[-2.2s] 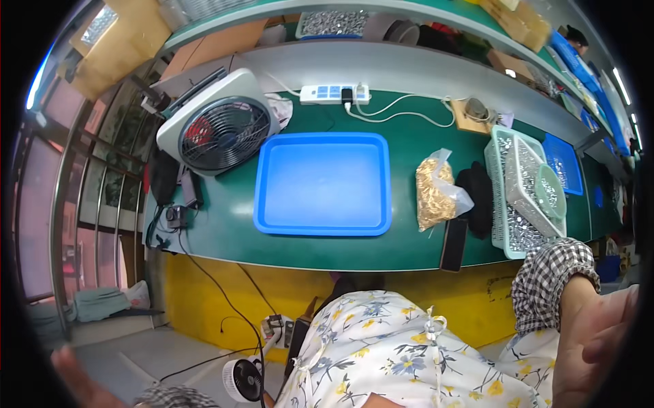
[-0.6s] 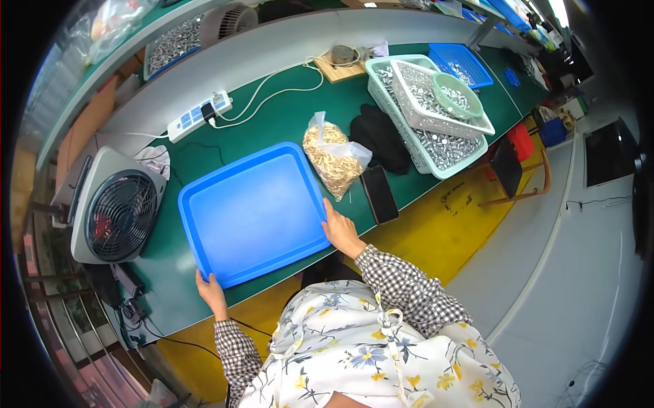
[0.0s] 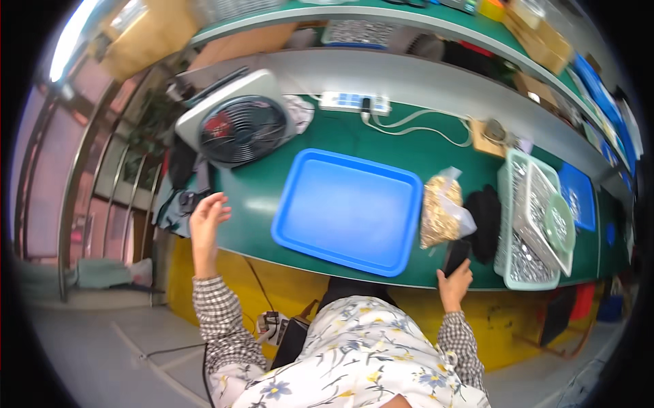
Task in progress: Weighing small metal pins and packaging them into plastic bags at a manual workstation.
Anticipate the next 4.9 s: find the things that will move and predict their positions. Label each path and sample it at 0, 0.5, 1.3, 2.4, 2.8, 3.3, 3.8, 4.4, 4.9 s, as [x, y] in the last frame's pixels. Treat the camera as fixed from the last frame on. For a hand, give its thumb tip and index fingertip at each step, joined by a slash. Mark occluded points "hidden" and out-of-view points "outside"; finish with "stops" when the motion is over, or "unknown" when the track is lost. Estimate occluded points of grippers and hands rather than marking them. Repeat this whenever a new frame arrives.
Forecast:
black smartphone: [456, 258] [415, 298] [486, 191] [467, 171] stops
clear plastic bag of gold pins: [442, 210] [442, 210] [442, 210] [443, 212] [442, 218] [439, 218] [437, 226] [434, 227] [441, 226]
left hand: [214, 205]/[217, 197] [179, 212]/[182, 207] [250, 175]/[255, 172] [433, 211]/[435, 214] [444, 211]/[445, 221] [452, 222]/[447, 220] [435, 203]/[437, 196] [457, 185]/[449, 200] [461, 181]/[449, 198]
right hand: [440, 276]/[470, 261] [413, 315]/[425, 287] [484, 190]/[488, 192] [464, 222]/[464, 224] [456, 240]/[448, 241] [464, 217]/[465, 223] [453, 202]/[461, 210] [448, 201]/[458, 210] [471, 202]/[466, 213]

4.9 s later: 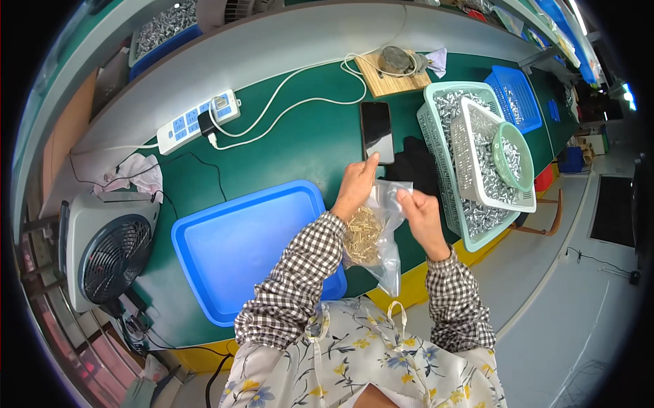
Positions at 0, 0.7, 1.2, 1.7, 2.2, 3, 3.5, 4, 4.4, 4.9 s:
clear plastic bag of gold pins: [370, 232] [360, 200] [357, 192] [351, 199] [368, 206] [372, 202] [369, 202] stops
left hand: [374, 156]/[367, 183] [374, 225]/[365, 228] [359, 222]/[350, 239] [355, 222]/[343, 247] [360, 223]/[361, 240] [379, 251]/[379, 255] [370, 252]/[371, 267] [374, 236]/[377, 257] [375, 238]/[381, 255] [367, 242]/[369, 256]
right hand: [398, 194]/[396, 206] [376, 248]/[387, 246] [371, 233]/[378, 232] [360, 238]/[367, 237] [388, 239]/[391, 246] [382, 266]/[396, 260] [380, 247]/[391, 250] [381, 241]/[390, 247] [381, 237]/[391, 243] [380, 245]/[387, 251]

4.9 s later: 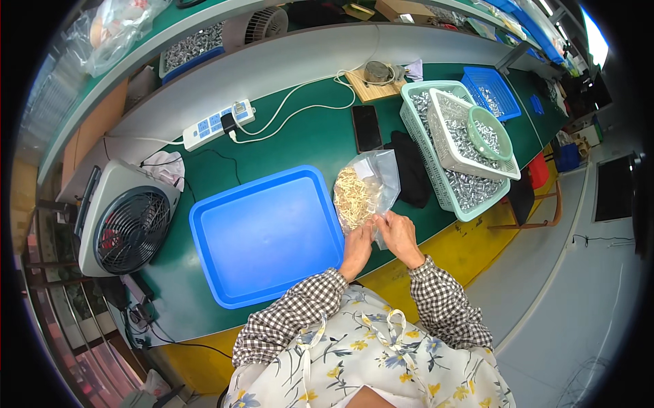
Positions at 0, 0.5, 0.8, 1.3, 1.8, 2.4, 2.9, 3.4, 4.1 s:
clear plastic bag of gold pins: [364, 191] [368, 197] [370, 197] [365, 191] [360, 201] [364, 204] [362, 198] [360, 204] [355, 203]
left hand: [367, 221]/[371, 237] [366, 222]/[368, 240] [370, 219]/[368, 237] [386, 198]/[370, 192] [356, 221]/[345, 229] [330, 211]/[326, 231] [317, 200]/[310, 222] [309, 216]/[298, 234] [269, 195]/[268, 211]
right hand: [378, 218]/[386, 225] [402, 206]/[404, 220] [404, 216]/[401, 221] [403, 210]/[406, 197] [406, 194]/[417, 181] [405, 174]/[400, 177] [410, 174]/[406, 175] [504, 150]/[505, 149] [494, 154]/[495, 159]

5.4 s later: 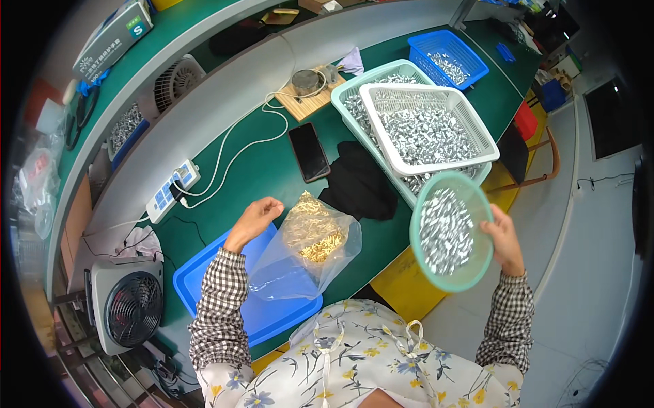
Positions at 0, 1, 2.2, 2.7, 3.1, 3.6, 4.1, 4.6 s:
clear plastic bag of gold pins: [311, 242] [313, 247] [309, 266] stops
small round green basket: [452, 232] [381, 231] [375, 237] [375, 237] [375, 237] [375, 237] [369, 238] [379, 269]
white rectangular basket of silver parts: [427, 129] [427, 129] [428, 136] [427, 104] [390, 116] [398, 119] [403, 118] [403, 118]
left hand: [281, 206]/[281, 211] [313, 211]/[318, 210] [379, 125]/[374, 136] [381, 81]/[380, 83] [353, 114]/[350, 112] [357, 113]/[354, 115] [307, 171]/[305, 167] [222, 238]/[229, 231]
right hand: [482, 224]/[476, 209] [406, 247]/[407, 240] [488, 135]/[490, 138] [493, 100]/[490, 105] [447, 101]/[446, 104] [447, 196]/[437, 200] [388, 257]/[384, 255] [400, 284]/[397, 281]

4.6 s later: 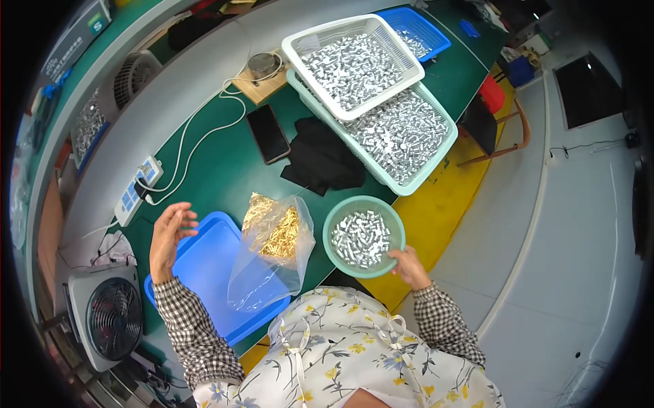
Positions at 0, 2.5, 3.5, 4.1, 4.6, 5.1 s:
clear plastic bag of gold pins: [274, 238] [274, 238] [274, 238] [274, 238] [289, 235] [292, 234]
small round green basket: [364, 237] [450, 105] [367, 240] [354, 208] stops
right hand: [390, 250]/[387, 248] [474, 97]/[477, 95] [397, 244]/[393, 240] [388, 240]/[394, 232] [311, 265]/[317, 229] [315, 260]/[320, 230]

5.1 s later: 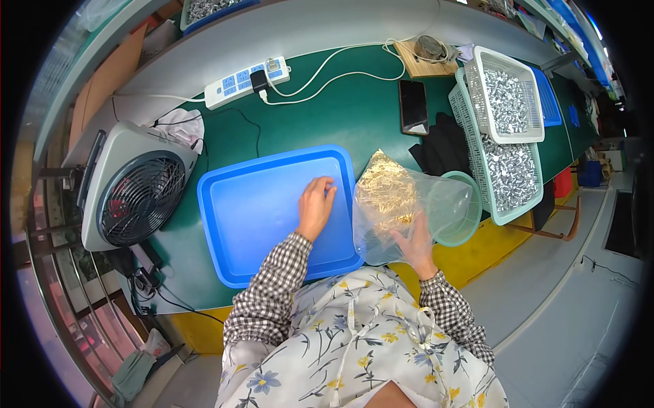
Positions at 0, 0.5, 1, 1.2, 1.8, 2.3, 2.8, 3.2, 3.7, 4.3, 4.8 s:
left hand: [334, 192]/[331, 186] [335, 173]/[332, 167] [335, 173]/[331, 172] [330, 173]/[327, 171] [332, 177]/[328, 174] [334, 176]/[333, 176] [319, 185]/[317, 185] [358, 272]/[358, 275] [389, 281]/[390, 287] [365, 275]/[369, 274] [369, 247]/[347, 204]
right hand: [395, 233]/[415, 210] [391, 238]/[417, 212] [391, 239]/[417, 212] [391, 238]/[416, 211] [392, 238]/[418, 212] [392, 239]/[419, 212] [393, 236]/[419, 210] [391, 278]/[392, 265] [396, 284]/[394, 281] [453, 300]/[454, 304] [436, 224]/[447, 192]

